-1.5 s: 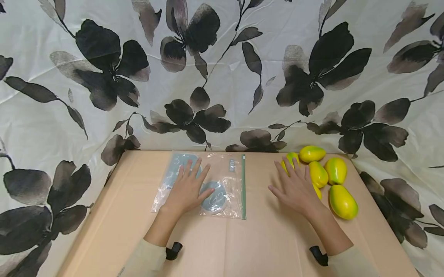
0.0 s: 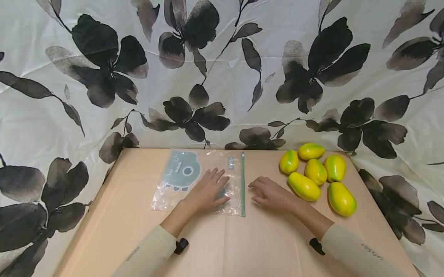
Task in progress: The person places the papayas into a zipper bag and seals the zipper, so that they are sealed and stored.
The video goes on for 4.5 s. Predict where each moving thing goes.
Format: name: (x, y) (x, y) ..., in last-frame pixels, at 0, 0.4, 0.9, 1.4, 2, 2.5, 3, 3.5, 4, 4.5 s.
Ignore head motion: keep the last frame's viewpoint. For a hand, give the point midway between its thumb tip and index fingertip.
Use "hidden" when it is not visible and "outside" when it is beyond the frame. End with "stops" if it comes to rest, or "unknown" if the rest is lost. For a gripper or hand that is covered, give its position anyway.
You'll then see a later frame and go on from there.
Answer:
left hand: (228, 188) (232, 190) (234, 193) (234, 196) (236, 193) (239, 188) (239, 190) (239, 190) (235, 187) (236, 187)
right hand: (250, 194) (246, 200) (243, 204) (241, 204) (240, 200) stops

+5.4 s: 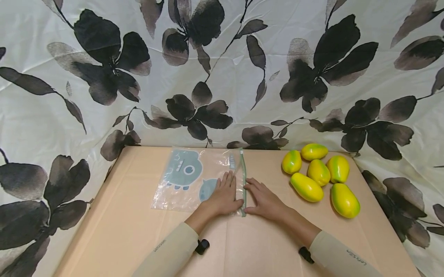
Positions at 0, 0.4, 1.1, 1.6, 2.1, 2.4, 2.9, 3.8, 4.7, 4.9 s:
right hand: (242, 200) (245, 194) (244, 186) stops

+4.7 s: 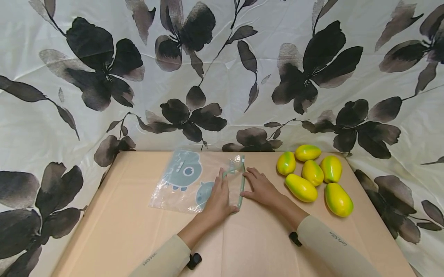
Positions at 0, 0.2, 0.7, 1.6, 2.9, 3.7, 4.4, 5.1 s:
yellow-green papaya: (301, 188) (301, 188) (301, 188) (301, 188) (298, 190) (284, 181) (258, 175) (243, 177)
right hand: (240, 184) (240, 185) (243, 185) (292, 182) (299, 192) (286, 182) (262, 176) (246, 176)

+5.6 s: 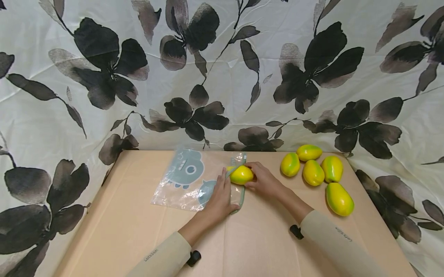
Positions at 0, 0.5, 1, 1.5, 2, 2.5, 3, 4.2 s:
yellow-green papaya: (239, 175) (232, 172) stops
yellow-green papaya: (340, 199) (340, 199) (340, 199) (340, 199) (340, 199) (340, 199) (338, 199) (308, 172)
right hand: (244, 175) (242, 174) (243, 174) (264, 173) (304, 183) (334, 187) (340, 196) (309, 175)

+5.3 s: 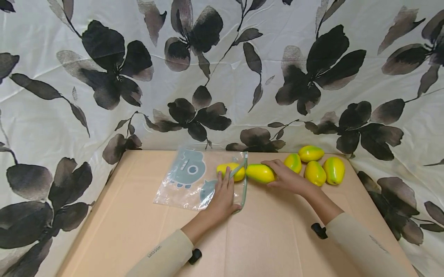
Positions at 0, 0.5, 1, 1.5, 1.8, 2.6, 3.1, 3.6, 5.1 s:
yellow-green papaya: (231, 172) (224, 168) (221, 167) (214, 165) (208, 163) (204, 163) stops
yellow-green papaya: (261, 173) (254, 176) (249, 174) (242, 173) (235, 170) (231, 171) stops
right hand: (264, 174) (258, 177) (253, 174) (250, 173) (246, 172) (253, 170) (277, 162) (289, 158) (287, 166)

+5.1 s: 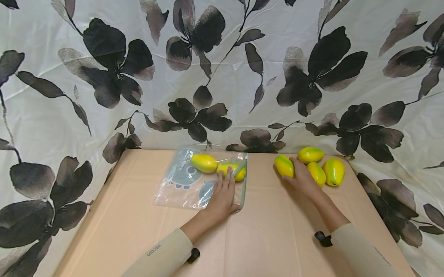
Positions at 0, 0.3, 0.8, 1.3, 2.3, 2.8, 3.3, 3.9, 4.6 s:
yellow-green papaya: (205, 163) (205, 163) (205, 163) (205, 163) (192, 160) (185, 160) stops
yellow-green papaya: (232, 172) (232, 172) (232, 172) (232, 172) (217, 170) (207, 170) (203, 170) stops
yellow-green papaya: (285, 167) (279, 169) (269, 173) (260, 175) (246, 172) (237, 170) (232, 168) stops
right hand: (287, 167) (280, 169) (272, 173) (263, 176) (250, 174) (246, 171) (244, 168) (251, 166) (291, 162)

